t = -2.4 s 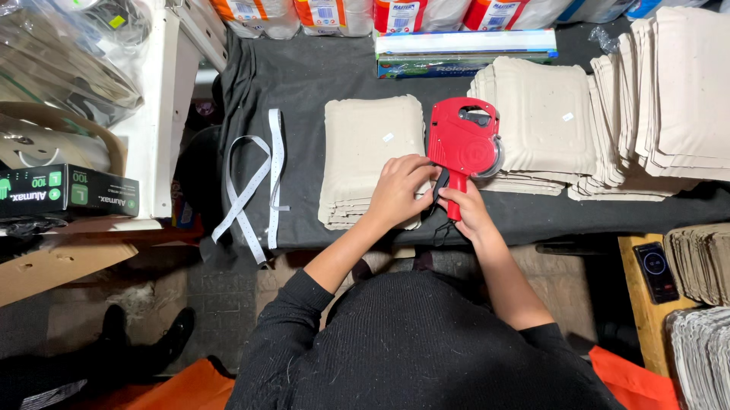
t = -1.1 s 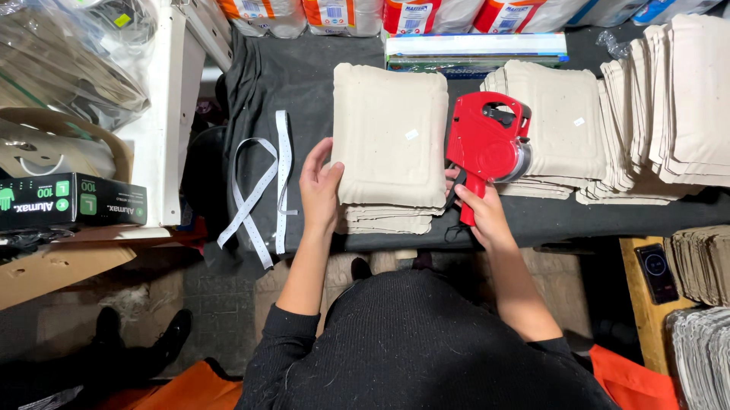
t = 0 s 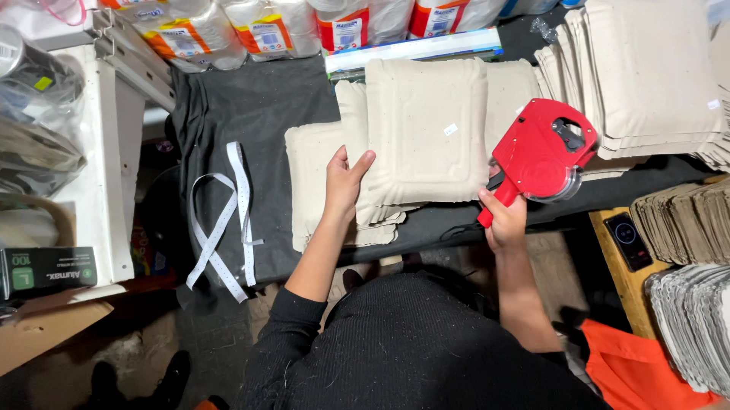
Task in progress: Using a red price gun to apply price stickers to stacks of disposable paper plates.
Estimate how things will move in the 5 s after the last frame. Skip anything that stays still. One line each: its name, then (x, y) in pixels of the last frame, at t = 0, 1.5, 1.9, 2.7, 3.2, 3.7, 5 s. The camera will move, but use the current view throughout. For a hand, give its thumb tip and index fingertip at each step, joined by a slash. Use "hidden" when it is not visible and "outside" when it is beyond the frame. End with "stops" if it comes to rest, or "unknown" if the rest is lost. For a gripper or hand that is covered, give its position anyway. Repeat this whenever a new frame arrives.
red price gun: (541, 154) (589, 179) (557, 186) (422, 181) (410, 183) (390, 163) (434, 199)
bunch of beige paper plates: (425, 131) (479, 128) stops
bunch of beige paper plates: (354, 125) (411, 118) (360, 144) (339, 180) (336, 181) (335, 181) (341, 169)
left hand: (370, 152)/(363, 146) (412, 132)/(405, 133) (345, 152)/(339, 149) (307, 198)/(278, 177) (306, 201)/(283, 180) (307, 200)/(284, 178) (308, 191)/(280, 162)
right hand: (483, 197)/(500, 176) (522, 199)/(559, 186) (507, 208)/(518, 193) (398, 213)/(399, 206) (392, 215)/(396, 226) (388, 207)/(393, 199) (436, 243)/(435, 229)

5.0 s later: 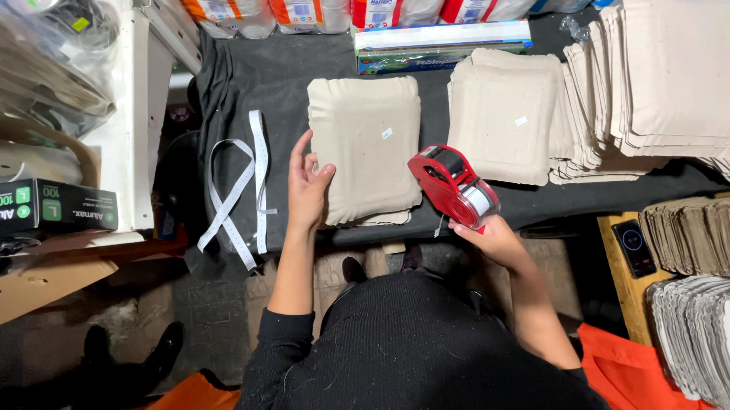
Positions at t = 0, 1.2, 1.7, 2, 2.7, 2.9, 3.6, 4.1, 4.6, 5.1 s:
red price gun: (453, 187) (585, 174) (576, 171) (559, 193) (584, 204) (564, 205) (466, 182) (445, 182) (442, 170) (436, 157)
bunch of beige paper plates: (365, 147) (502, 129) (499, 124) (518, 106) stops
left hand: (330, 165)/(305, 134) (458, 128)/(444, 110) (458, 140)/(443, 116) (480, 128)/(474, 103) (481, 151)/(481, 130) (459, 155)/(457, 143) (354, 182)/(350, 174) (363, 205)/(350, 172) (359, 211)/(349, 177) (358, 210)/(349, 176)
right hand: (451, 230)/(450, 217) (543, 203)/(552, 193) (536, 198)/(552, 185) (535, 216)/(555, 203) (534, 213)/(536, 190) (512, 212)/(529, 192) (435, 202)/(432, 195) (416, 204)/(418, 197) (415, 191)/(427, 181) (412, 187)/(417, 183)

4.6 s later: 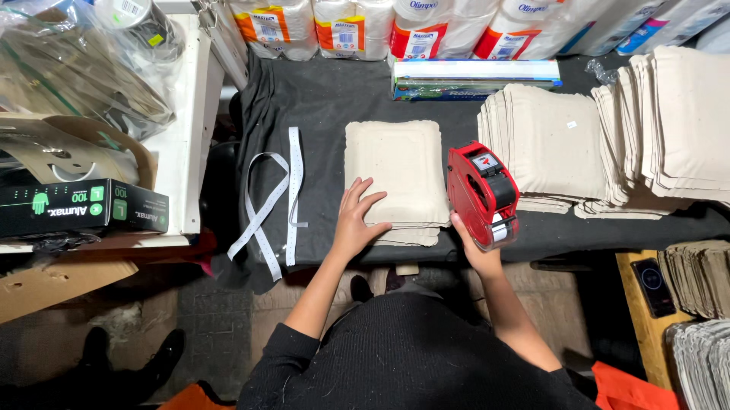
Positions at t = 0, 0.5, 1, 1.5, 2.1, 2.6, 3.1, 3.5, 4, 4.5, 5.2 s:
red price gun: (480, 195) (474, 182) (454, 171) (454, 199) (472, 223) (478, 187) (518, 192) (553, 223) (603, 242) (619, 239) (636, 226)
bunch of beige paper plates: (396, 171) (396, 171) (396, 171) (396, 171) (396, 171) (401, 169) (416, 168) (441, 179) (496, 166) (540, 137) (557, 133)
left hand: (393, 228)/(386, 195) (392, 228)/(386, 195) (393, 228)/(387, 196) (394, 228)/(389, 196) (389, 214)/(383, 198) (375, 199)/(355, 182) (366, 204)/(353, 179) (391, 212)/(386, 188) (442, 209)/(429, 176) (501, 165)/(484, 136) (532, 170)/(499, 128)
right hand: (453, 213)/(463, 204) (450, 209)/(453, 205) (452, 210)/(445, 207) (459, 237)/(461, 241) (471, 264)/(470, 267) (458, 224)/(462, 206) (472, 220)/(483, 218) (491, 244)/(501, 259) (534, 243)/(553, 251) (577, 258)/(591, 240) (589, 234)/(595, 226)

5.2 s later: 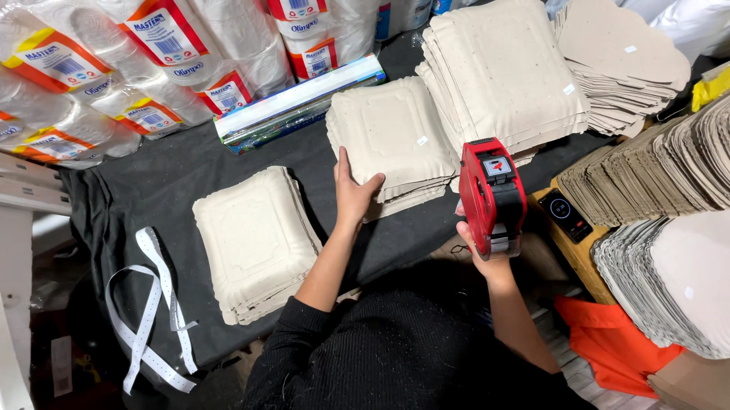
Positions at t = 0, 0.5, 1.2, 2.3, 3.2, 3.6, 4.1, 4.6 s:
red price gun: (492, 197) (482, 207) (414, 240) (327, 221) (287, 225) (309, 244) (346, 231) (343, 211)
left hand: (384, 178)/(341, 147) (375, 194)/(345, 158) (288, 258)/(289, 253) (264, 291)/(240, 272) (266, 288)/(248, 269) (266, 289)/(248, 270) (265, 293)/(242, 273) (260, 296)/(237, 273)
right hand: (457, 221)/(459, 211) (445, 229)/(443, 213) (373, 253)/(364, 246) (309, 258)/(315, 259) (301, 261)/(317, 261) (325, 280)/(342, 288) (353, 267)/(353, 274) (336, 250)/(337, 240)

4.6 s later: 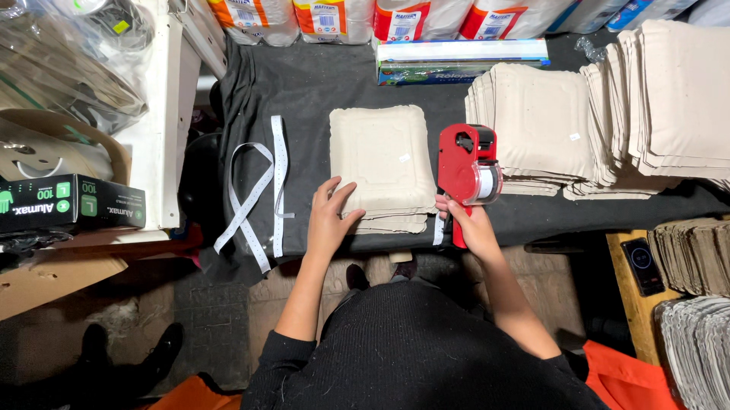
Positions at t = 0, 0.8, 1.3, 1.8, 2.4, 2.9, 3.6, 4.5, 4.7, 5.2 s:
red price gun: (468, 169) (473, 167) (469, 167) (466, 169) (466, 167) (466, 167) (471, 169) (525, 177) (545, 189) (598, 213)
bunch of beige paper plates: (381, 158) (381, 158) (381, 158) (381, 158) (381, 156) (381, 158) (383, 156) (424, 170) (447, 175) (484, 202)
left hand: (362, 214)/(352, 186) (372, 205)/(363, 193) (361, 197)/(359, 190) (352, 153)/(330, 142) (354, 152)/(329, 137) (349, 121)/(327, 105) (346, 107)/(333, 105) (400, 109)/(400, 107) (425, 102)/(424, 101) (444, 143)/(448, 145)
right hand: (448, 201)/(445, 194) (448, 198)/(443, 194) (442, 198)/(439, 195) (443, 198)/(439, 195) (442, 196)/(438, 194) (444, 197)/(438, 195) (446, 197)/(441, 193) (470, 207)/(478, 189) (484, 217)/(499, 197) (532, 234)/(548, 219)

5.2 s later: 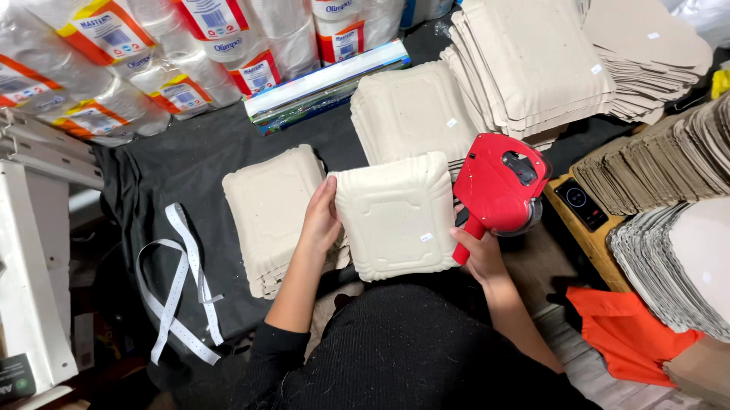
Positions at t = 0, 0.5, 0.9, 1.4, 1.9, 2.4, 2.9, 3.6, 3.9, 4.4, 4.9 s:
red price gun: (500, 188) (530, 178) (536, 179) (529, 180) (503, 182) (456, 197) (386, 224) (351, 203) (330, 182) (327, 200) (354, 226)
bunch of beige paper plates: (396, 216) (408, 198) (418, 131) (417, 119) stops
left hand: (335, 176)/(343, 175) (353, 171)/(351, 161) (356, 102)/(356, 98) (373, 78)/(358, 75) (376, 98)/(355, 84) (331, 180)/(328, 169) (295, 266)/(265, 242) (283, 257)/(269, 245) (281, 246)/(254, 234) (279, 241)/(245, 227) (283, 243)/(247, 226)
right hand: (452, 229)/(462, 209) (473, 214)/(484, 192) (485, 198)/(495, 183) (481, 201)/(488, 186) (452, 201)/(462, 184) (414, 223)/(417, 212) (356, 246)/(351, 238) (330, 236)/(328, 228) (335, 224)/(333, 225) (341, 233)/(351, 240) (372, 264)/(383, 274)

